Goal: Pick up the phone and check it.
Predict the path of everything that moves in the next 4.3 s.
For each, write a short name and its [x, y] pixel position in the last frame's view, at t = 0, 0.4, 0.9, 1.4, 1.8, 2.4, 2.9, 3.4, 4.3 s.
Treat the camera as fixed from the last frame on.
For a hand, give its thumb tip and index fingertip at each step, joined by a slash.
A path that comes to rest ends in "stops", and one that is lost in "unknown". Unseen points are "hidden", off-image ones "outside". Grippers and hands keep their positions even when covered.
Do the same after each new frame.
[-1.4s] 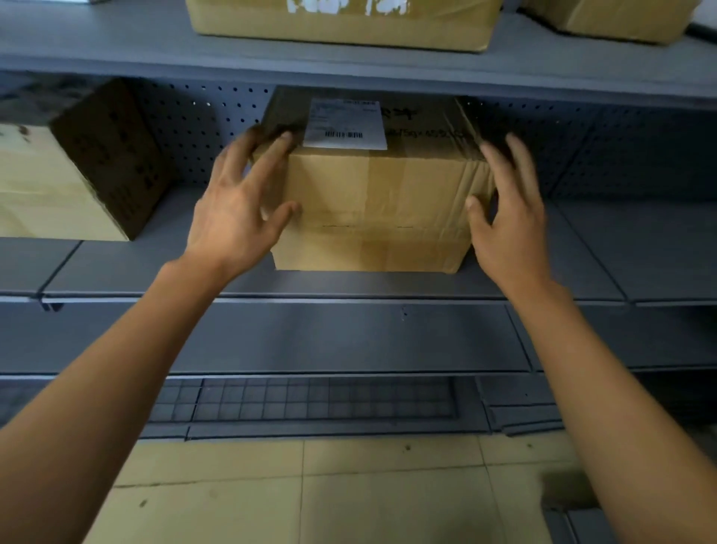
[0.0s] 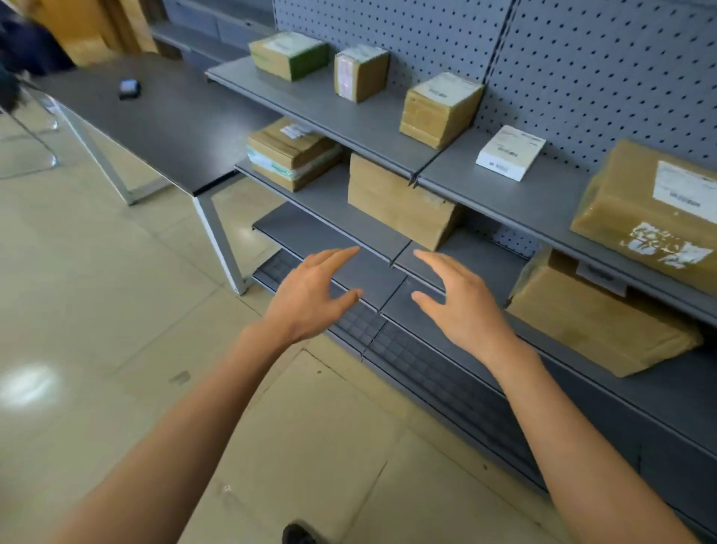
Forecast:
left hand: [360, 288]/[356, 242] [216, 253]/[205, 211] [158, 184]/[147, 159] [90, 142]/[74, 123] [7, 111]/outside outside [3, 55]/outside [5, 54]/[6, 46] [88, 56]/[93, 57]
right hand: [416, 290]/[418, 247] [281, 246]/[277, 196] [209, 171]/[201, 134] [143, 134]/[133, 111] [63, 108]/[54, 88] [38, 75]/[34, 65] [41, 53]/[38, 43] [40, 53]/[42, 46] [103, 62]/[113, 60]

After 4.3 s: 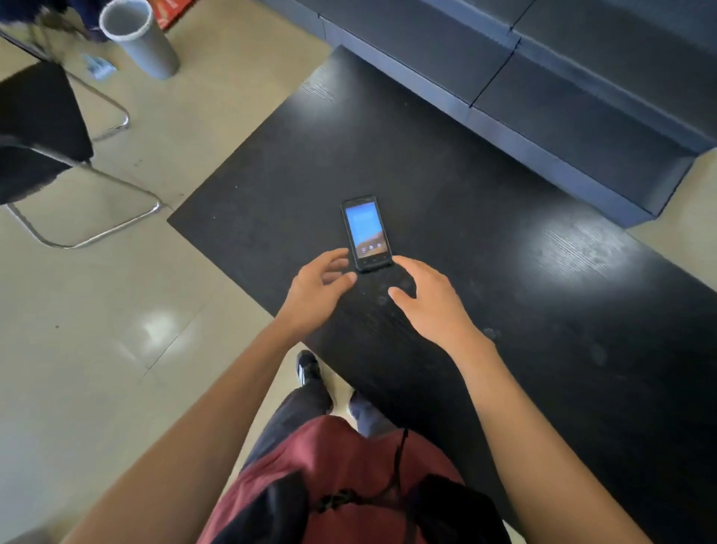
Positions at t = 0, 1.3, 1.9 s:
black smartphone: [366, 233] [308, 214] [268, 179]
left hand: [352, 275]/[348, 252] [282, 214]/[286, 213] [245, 182]/[247, 186]
right hand: [392, 286]/[396, 253] [289, 217]/[327, 219] [243, 181]/[275, 189]

